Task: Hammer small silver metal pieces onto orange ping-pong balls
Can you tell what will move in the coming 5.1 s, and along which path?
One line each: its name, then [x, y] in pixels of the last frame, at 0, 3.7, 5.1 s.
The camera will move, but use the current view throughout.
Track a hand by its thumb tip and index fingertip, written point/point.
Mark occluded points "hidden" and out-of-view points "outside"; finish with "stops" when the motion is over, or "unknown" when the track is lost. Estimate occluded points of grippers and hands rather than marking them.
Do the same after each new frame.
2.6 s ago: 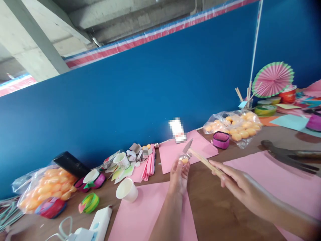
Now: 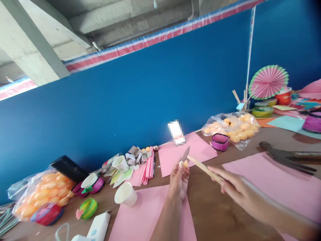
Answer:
small wooden-handled hammer: [203, 167] [251, 170] [251, 170]
left hand: [183, 164]/[182, 159] [176, 164]/[178, 163] [177, 163]/[182, 163]
right hand: [220, 181]/[209, 167] outside [192, 155]/[192, 158]

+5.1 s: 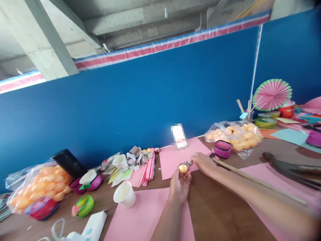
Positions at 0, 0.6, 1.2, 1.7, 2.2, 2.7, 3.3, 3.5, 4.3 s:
orange ping-pong ball with silver studs: [183, 168] [184, 168] [186, 168] [190, 168] stops
left hand: [179, 167]/[184, 167] [179, 166]/[184, 166] [183, 168]/[182, 162] [188, 169]/[185, 160] [192, 169]/[189, 162] stops
right hand: [193, 160]/[193, 163] [194, 161]/[195, 163] [195, 167]/[196, 168] [197, 166]/[196, 168] [197, 167]/[196, 171] [196, 169]/[196, 173] stops

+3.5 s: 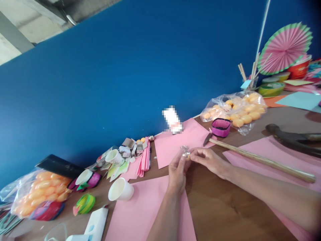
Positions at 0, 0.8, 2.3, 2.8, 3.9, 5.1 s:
right hand: [191, 157]/[191, 159] [191, 157]/[192, 160] [191, 156]/[190, 153] stops

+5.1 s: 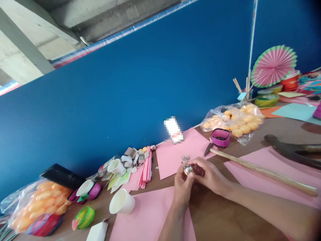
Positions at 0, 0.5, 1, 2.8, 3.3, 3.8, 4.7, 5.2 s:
small wooden-handled hammer: [258, 170] [258, 170] [258, 170] [258, 170] [241, 176] [225, 182] [206, 197] [206, 197]
orange ping-pong ball with silver studs: [188, 170] [186, 174] [188, 170] [167, 221] [186, 231] [173, 191] stops
left hand: [192, 172]/[190, 162] [191, 170]/[192, 165] [184, 169]/[186, 160] [168, 223]/[164, 202] outside/[181, 208] [178, 194]/[170, 182] unknown
right hand: [192, 174]/[190, 166] [194, 177]/[188, 171] [192, 175]/[188, 165] [247, 206]/[232, 198] unknown

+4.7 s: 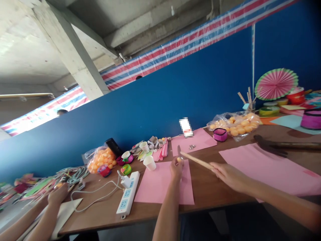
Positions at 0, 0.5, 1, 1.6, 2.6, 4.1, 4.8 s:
right hand: [214, 167]/[211, 168] [212, 165]/[212, 170] [213, 165]/[210, 167] [213, 168]/[212, 172] [212, 168]/[215, 174] [211, 168]/[214, 176] [211, 168]/[209, 172]

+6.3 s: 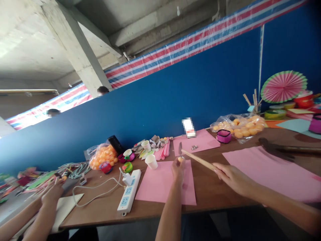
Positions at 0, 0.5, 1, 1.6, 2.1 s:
small wooden-handled hammer: [202, 161] [202, 160] [202, 162] [200, 163] [219, 148]
right hand: [216, 170]/[213, 172] [216, 168]/[215, 172] [216, 169]/[214, 173] [215, 169]/[213, 173] [232, 155]/[228, 151]

